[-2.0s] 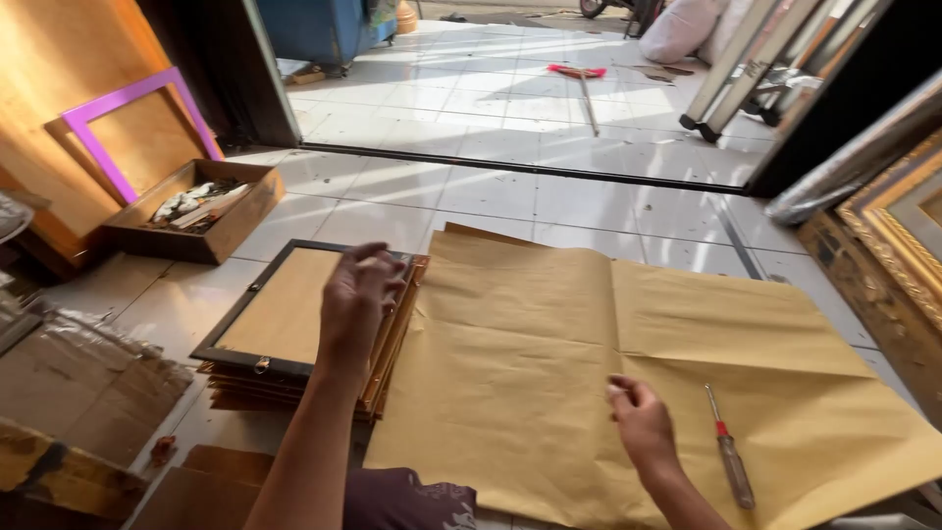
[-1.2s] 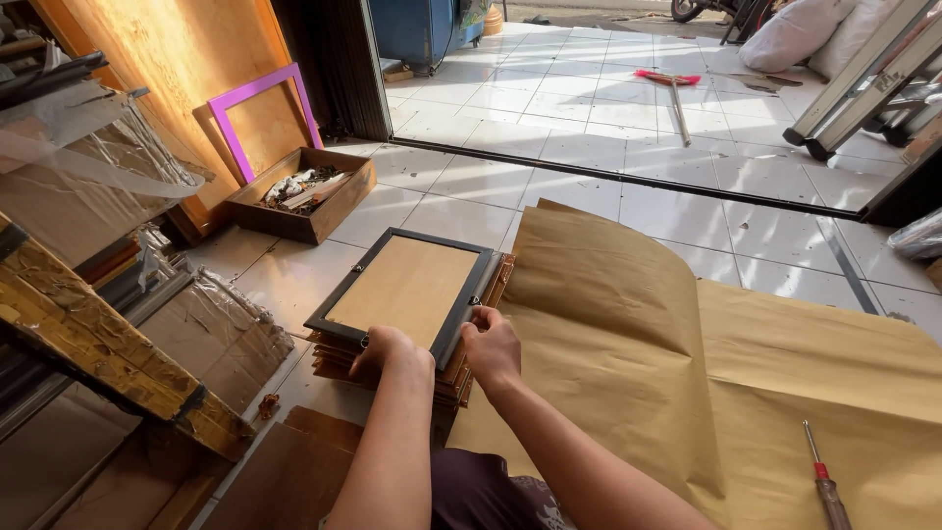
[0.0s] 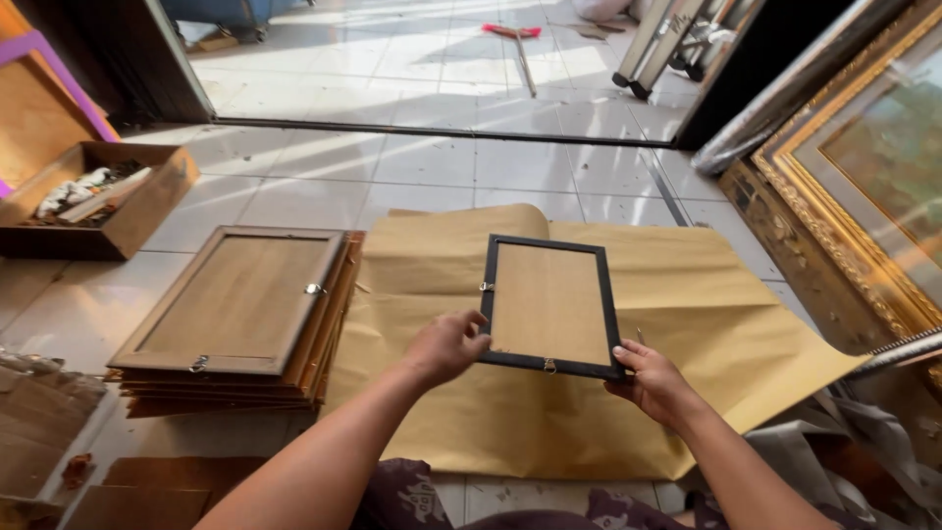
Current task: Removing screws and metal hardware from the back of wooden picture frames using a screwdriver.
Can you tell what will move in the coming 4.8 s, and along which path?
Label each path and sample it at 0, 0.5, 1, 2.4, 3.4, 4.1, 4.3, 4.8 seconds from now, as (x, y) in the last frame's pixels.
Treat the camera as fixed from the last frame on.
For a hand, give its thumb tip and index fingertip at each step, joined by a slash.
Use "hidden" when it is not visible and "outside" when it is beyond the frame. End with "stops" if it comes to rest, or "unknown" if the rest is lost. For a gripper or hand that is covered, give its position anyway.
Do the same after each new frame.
black picture frame: (549, 305) (535, 328) stops
screwdriver with clear and red handle: (640, 337) (640, 337) (662, 370) (609, 353) (563, 374) (580, 379) (586, 374) (576, 374)
small metal ring hanger: (549, 365) (537, 390) (545, 399) stops
left hand: (488, 338)/(485, 324) (478, 383)/(448, 360) (487, 417)/(464, 351) (539, 412)/(537, 396) (541, 411)/(540, 395) (541, 411)/(541, 395) (541, 411)/(541, 397) (543, 410)/(532, 396)
right hand: (614, 351)/(608, 342) (594, 372)/(594, 358) (641, 405)/(669, 382) (579, 375)/(576, 361) (570, 370)/(581, 388) (592, 313)/(576, 335) (603, 313)/(587, 355) (549, 356)/(586, 362)

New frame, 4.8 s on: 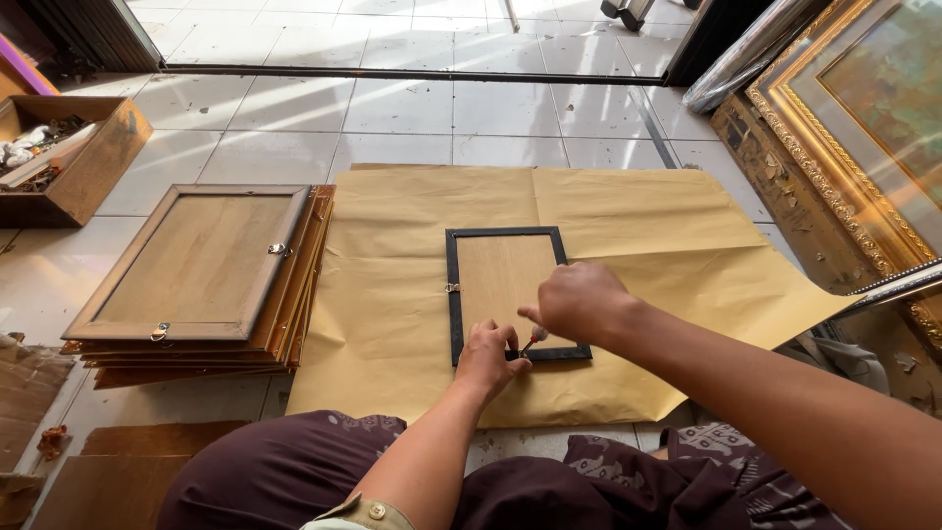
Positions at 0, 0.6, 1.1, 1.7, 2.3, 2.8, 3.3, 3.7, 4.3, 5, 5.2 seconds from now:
right hand: (524, 312)/(563, 317) (526, 336)/(560, 328) (553, 344)/(551, 333) (546, 337)/(566, 335) (528, 338)/(568, 332) (510, 327)/(543, 315) (545, 335)/(559, 326) (529, 315)/(573, 316) (535, 336)/(518, 313) (553, 339)/(539, 345) (508, 314)/(545, 291)

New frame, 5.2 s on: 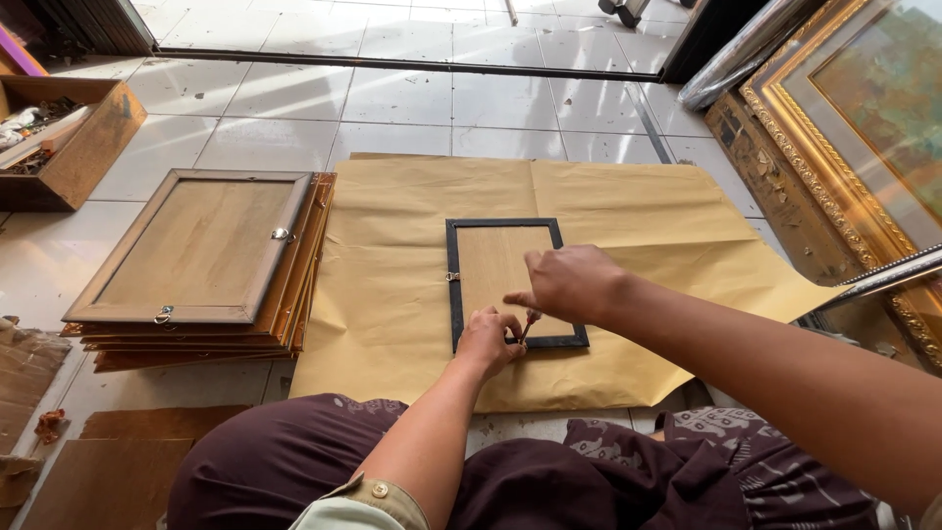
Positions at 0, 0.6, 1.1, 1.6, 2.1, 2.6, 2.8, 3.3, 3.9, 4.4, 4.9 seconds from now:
screwdriver with clear and red handle: (531, 317) (532, 322) (529, 317) (541, 321) (537, 321) (532, 320) (560, 288) (617, 295) (613, 308) stops
small metal ring hanger: (521, 342) (521, 342) (521, 342) (521, 342) (521, 342) (521, 345) (520, 347) (520, 351) (531, 327) (540, 308) (492, 328)
left hand: (521, 351)/(515, 338) (518, 351)/(515, 339) (517, 350)/(515, 340) (517, 351)/(514, 340) (524, 352)/(522, 338) (518, 346)/(524, 342) (518, 345)/(523, 343) (518, 348)/(521, 343) (495, 302)/(492, 302) (491, 305)/(490, 306) (407, 269)/(404, 267)
right hand: (508, 302)/(544, 280) (546, 328)/(524, 329) (537, 304)/(552, 314) (544, 313)/(547, 283) (499, 327)/(495, 279) (550, 326)/(515, 315) (577, 296)/(556, 265) (605, 309)/(615, 290) (515, 338)/(518, 332) (535, 305)/(542, 312) (486, 324)/(488, 329)

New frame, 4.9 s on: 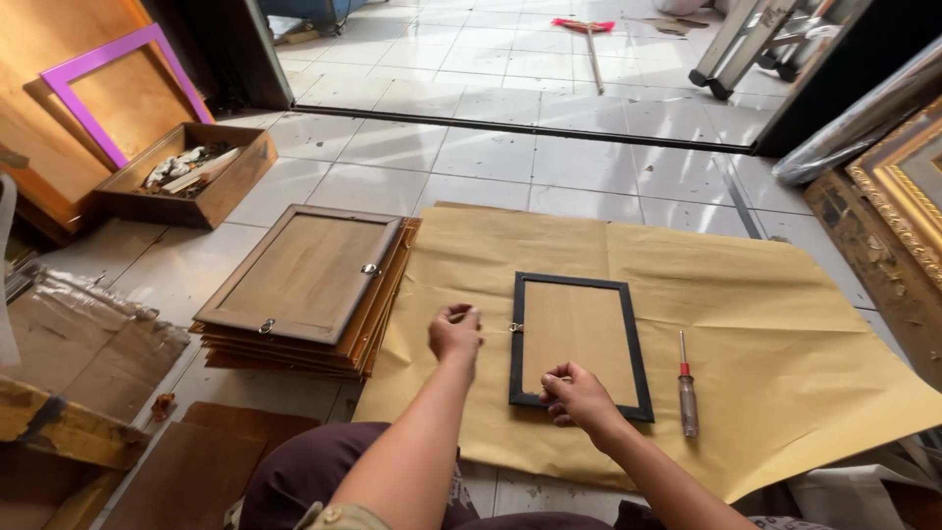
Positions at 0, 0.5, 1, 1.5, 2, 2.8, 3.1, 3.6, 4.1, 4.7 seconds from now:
screwdriver with clear and red handle: (686, 389) (686, 389) (686, 389) (686, 389) (686, 389) (652, 306) (574, 285) (551, 278) (550, 280) (537, 283)
small metal ring hanger: (551, 381) (516, 383) (490, 320) (448, 299) stops
left hand: (475, 311)/(472, 309) (437, 351)/(424, 351) (507, 363)/(494, 351) (506, 362)/(480, 336) (530, 368)/(513, 343) (529, 343)/(526, 329) (535, 336)/(534, 329) stops
right hand: (545, 376)/(547, 382) (516, 379)/(509, 378) (492, 323)/(484, 322) (443, 301)/(444, 299) (590, 344)/(598, 348) (653, 291)/(665, 280) (576, 268)/(587, 257) (548, 273)/(556, 258) (541, 274)/(561, 272) (538, 289)/(536, 285)

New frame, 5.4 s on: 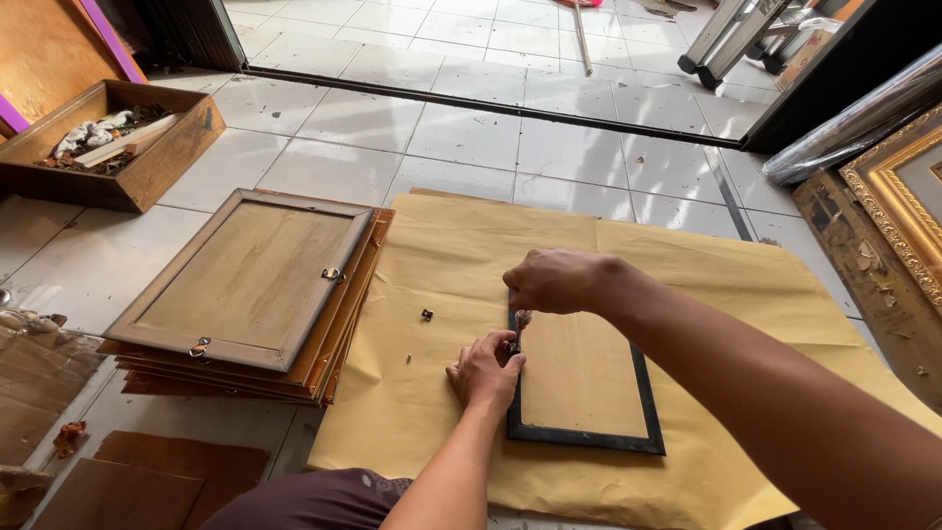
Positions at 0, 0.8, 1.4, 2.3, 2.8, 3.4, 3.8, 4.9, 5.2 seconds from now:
screwdriver with clear and red handle: (523, 318) (533, 323) (523, 317) (535, 314) (530, 320) (531, 324) (551, 356) (537, 316) (531, 317)
right hand: (521, 300)/(535, 304) (536, 302)/(547, 312) (496, 285)/(550, 300) (525, 291)/(556, 290) (544, 322)/(528, 314) (520, 306)/(545, 311) (562, 316)/(554, 337) (558, 310)/(532, 309) (525, 298)/(556, 308)

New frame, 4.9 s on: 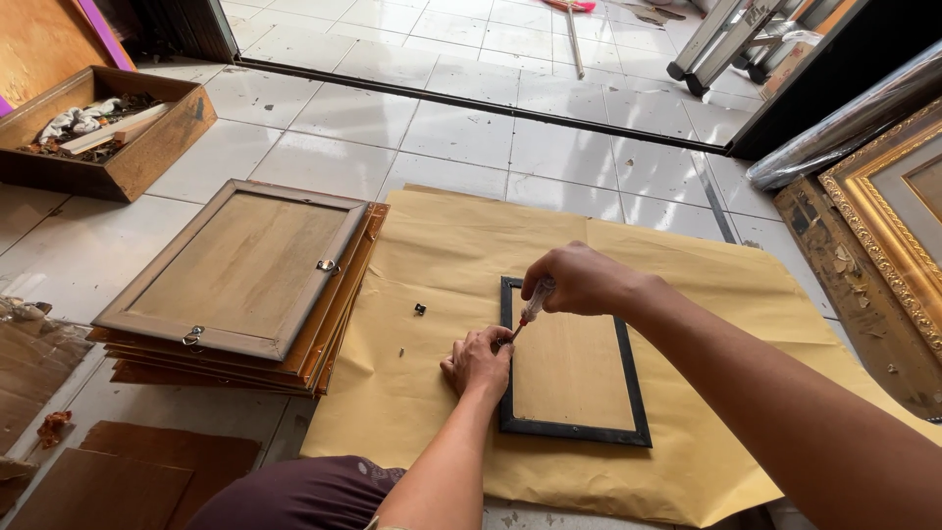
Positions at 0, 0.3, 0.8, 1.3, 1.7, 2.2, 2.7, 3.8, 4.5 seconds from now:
screwdriver with clear and red handle: (531, 308) (525, 309) (528, 308) (522, 310) (521, 311) (527, 314) (525, 307) (527, 313) (547, 333)
right hand: (551, 303)/(525, 302) (519, 290)/(548, 302) (548, 304)/(534, 303) (511, 287)/(537, 286) (532, 303)/(521, 320) (521, 294)/(543, 301) (532, 328)/(490, 260) (525, 311)/(501, 279) (525, 348)/(531, 342)

